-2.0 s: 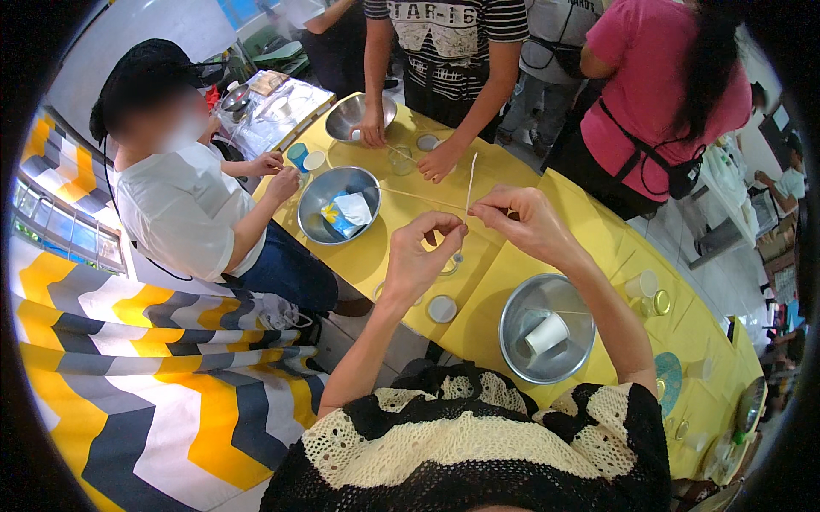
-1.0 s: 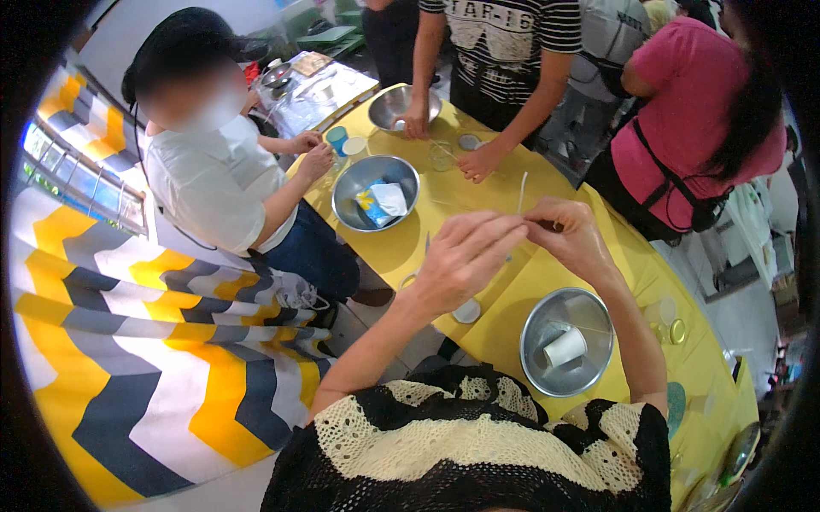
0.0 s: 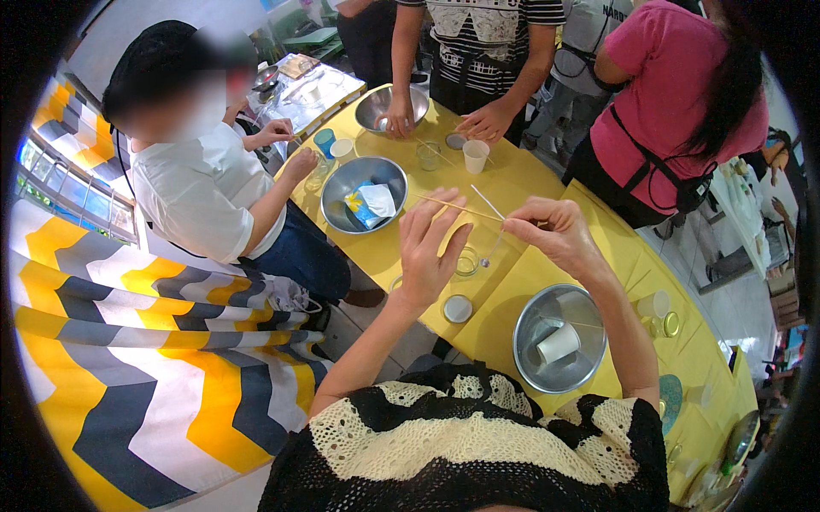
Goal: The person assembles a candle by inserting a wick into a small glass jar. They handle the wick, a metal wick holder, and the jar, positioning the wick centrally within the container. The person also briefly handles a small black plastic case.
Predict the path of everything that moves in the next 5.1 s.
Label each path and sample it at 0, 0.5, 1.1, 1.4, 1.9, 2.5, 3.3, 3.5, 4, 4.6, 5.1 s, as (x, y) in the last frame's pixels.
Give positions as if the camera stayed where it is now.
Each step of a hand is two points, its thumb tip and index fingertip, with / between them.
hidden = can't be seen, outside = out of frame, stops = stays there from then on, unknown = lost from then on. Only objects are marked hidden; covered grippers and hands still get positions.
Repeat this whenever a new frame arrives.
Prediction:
thin wooden stick: (464, 209) (463, 208) (499, 233) (448, 253) (455, 204) (462, 191) (457, 239) (456, 250) stops
white candle wick with metal tab: (497, 214) (494, 235) (502, 241) (489, 253) (479, 231) (491, 227) (475, 256) stops
left hand: (468, 226)/(466, 208) (482, 238)/(485, 223) (486, 238)/(483, 227) (484, 237)/(482, 233) (475, 221)/(478, 216) (487, 233)/(482, 231) (447, 253)/(445, 246) (448, 254)/(445, 246) (448, 256)/(448, 250) stops
right hand: (510, 224)/(508, 227) (507, 222)/(508, 222) (504, 236)/(509, 233) (499, 255)/(500, 253) (502, 228)/(501, 229) (501, 220)/(499, 220) (481, 253)/(482, 253) (474, 260)/(476, 256) stops

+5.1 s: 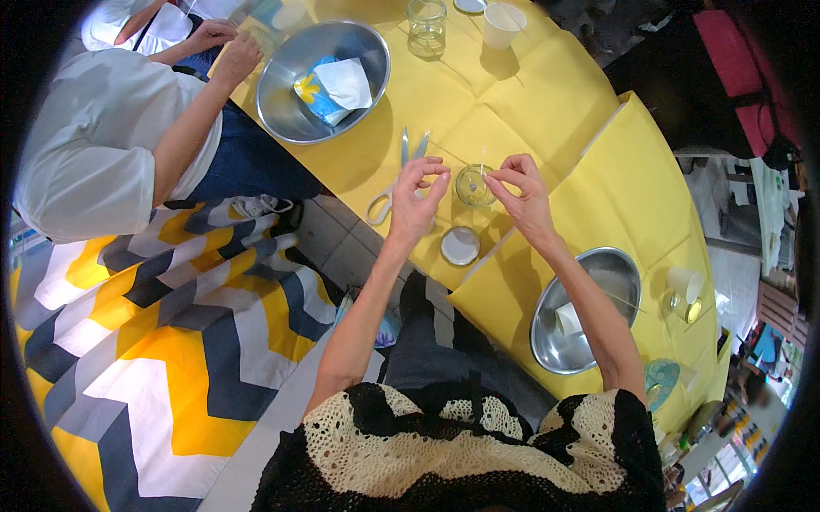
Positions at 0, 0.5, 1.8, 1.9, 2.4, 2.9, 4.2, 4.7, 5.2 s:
thin wooden stick: (461, 170) (462, 162) (513, 102) (513, 95) (511, 95) (514, 97) (517, 89) (515, 96) (539, 92)
white candle wick with metal tab: (482, 173) (505, 192) (544, 158) (543, 158) (539, 159) (534, 165) (540, 157) (545, 163) (560, 161)
left hand: (447, 176)/(446, 168) (496, 185)/(511, 162) (523, 185)/(517, 173) (524, 183)/(517, 172) (524, 174)/(518, 156) (517, 184)/(509, 150) (516, 181)/(519, 162) (523, 184)/(527, 166) (537, 176)/(541, 160)
right hand: (488, 180)/(489, 176) (519, 199)/(509, 201) (551, 165)/(538, 163) (549, 163)/(536, 162) (546, 161)/(533, 160) (552, 163)/(540, 168) (567, 164)/(547, 160) (570, 169)/(570, 146) (585, 165)/(569, 156)

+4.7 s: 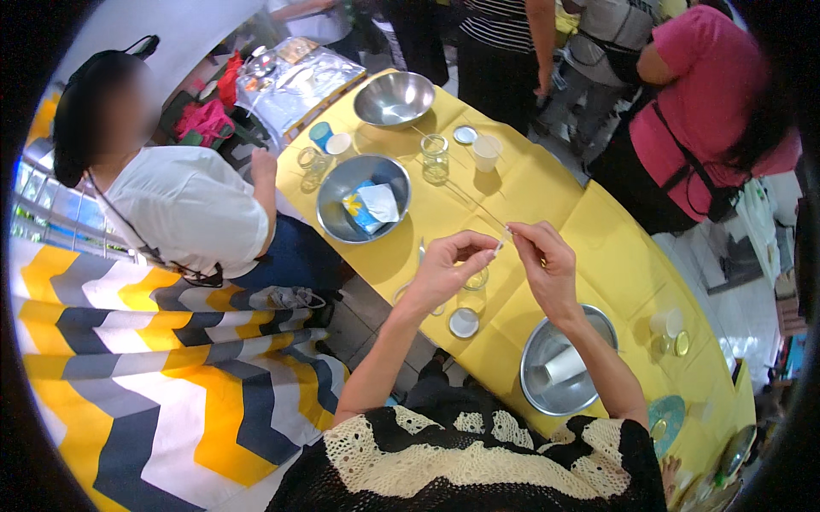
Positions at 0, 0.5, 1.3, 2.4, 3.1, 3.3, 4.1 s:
thin wooden stick: (479, 205) (491, 200) (480, 209) (482, 229) (467, 226) (478, 225) (478, 239)
left hand: (491, 256)/(495, 246) (498, 249)/(502, 240) (497, 246)/(496, 245) (500, 255)/(493, 245) (500, 254)/(499, 249) (509, 253)/(503, 248) (487, 245)/(493, 247)
right hand: (516, 240)/(513, 227) (521, 235)/(515, 233) (508, 241)/(506, 238) (509, 249)/(503, 251) (510, 247)/(509, 247) (516, 245)/(516, 243) (497, 247)/(496, 240)

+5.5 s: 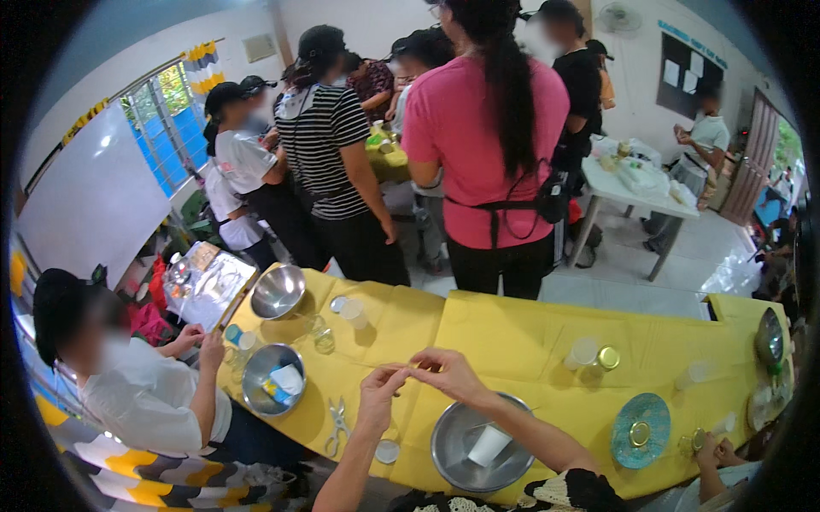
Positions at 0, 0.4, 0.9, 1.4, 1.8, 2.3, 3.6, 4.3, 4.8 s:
thin wooden stick: (397, 367) (374, 373) (367, 374) (344, 377) (331, 377) (325, 382) (313, 384) stops
white candle wick with metal tab: hidden hidden hidden (368, 378) (359, 381) (356, 383) (343, 401) (346, 384) (344, 381)
left hand: (403, 372)/(403, 370) (385, 378)/(384, 373) (375, 379)/(375, 375) (364, 386)/(369, 377) (360, 387)/(361, 381) (356, 388)/(355, 383) (344, 386)/(345, 380) (351, 386)/(350, 382) (351, 388)/(347, 380)
right hand: (411, 370)/(413, 363) (392, 377)/(389, 369) (380, 377)/(379, 375) (371, 376)/(373, 374) (356, 376)/(358, 375) (350, 377)/(355, 376) (336, 377)/(338, 376) stops

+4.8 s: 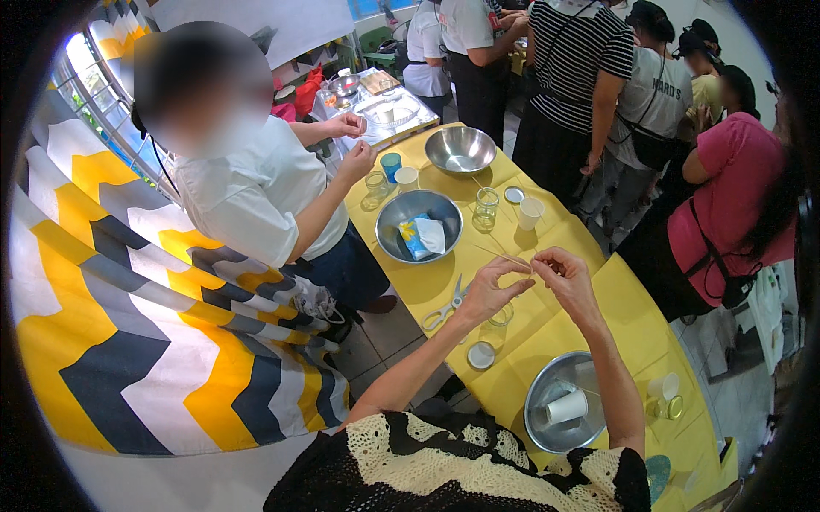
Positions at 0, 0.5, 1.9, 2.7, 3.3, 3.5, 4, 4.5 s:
thin wooden stick: (502, 255) (488, 250) (474, 232) (519, 252) (522, 255) (523, 254) (499, 244) (493, 246)
white candle wick with metal tab: (530, 271) (513, 274) (502, 250) hidden hidden hidden (522, 262) (517, 266)
left hand: (530, 282)/(528, 272) (506, 256)/(513, 256) (499, 257)/(500, 252) (516, 256)/(512, 248) (519, 257)/(514, 252) (522, 257)/(517, 251) (516, 277)/(513, 263) (514, 274)/(512, 268)
right hand: (535, 264)/(534, 264) (522, 258)/(520, 259) (508, 248)/(509, 247) (519, 262)/(519, 258) (521, 265)/(523, 263) (524, 265)/(525, 263) stops

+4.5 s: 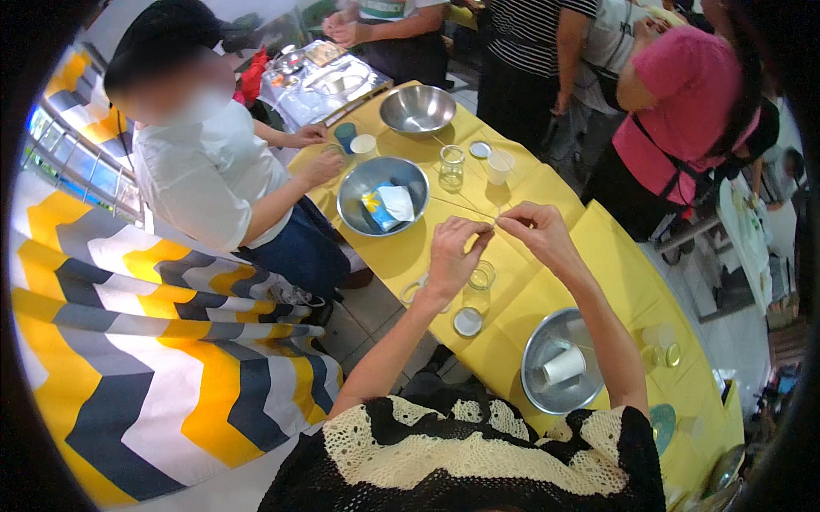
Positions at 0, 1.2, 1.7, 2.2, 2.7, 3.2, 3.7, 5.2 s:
thin wooden stick: (464, 209) (474, 249) (468, 253) (473, 261) (489, 261) (489, 263) (493, 258) (474, 245)
white candle wick with metal tab: (492, 228) (492, 259) (486, 265) (487, 269) (486, 269) (489, 268) (491, 261) (492, 255)
left hand: (490, 236)/(487, 230) (481, 270)/(482, 258) (481, 275)/(479, 268) (471, 280)/(470, 270) (485, 263)/(486, 256) stops
right hand: (503, 223)/(503, 223) (500, 257)/(500, 256) (492, 262)/(491, 261) (494, 268)/(492, 267) (493, 265)/(492, 266) (496, 264)/(494, 262) (499, 262)/(495, 260) (503, 257)/(500, 255)

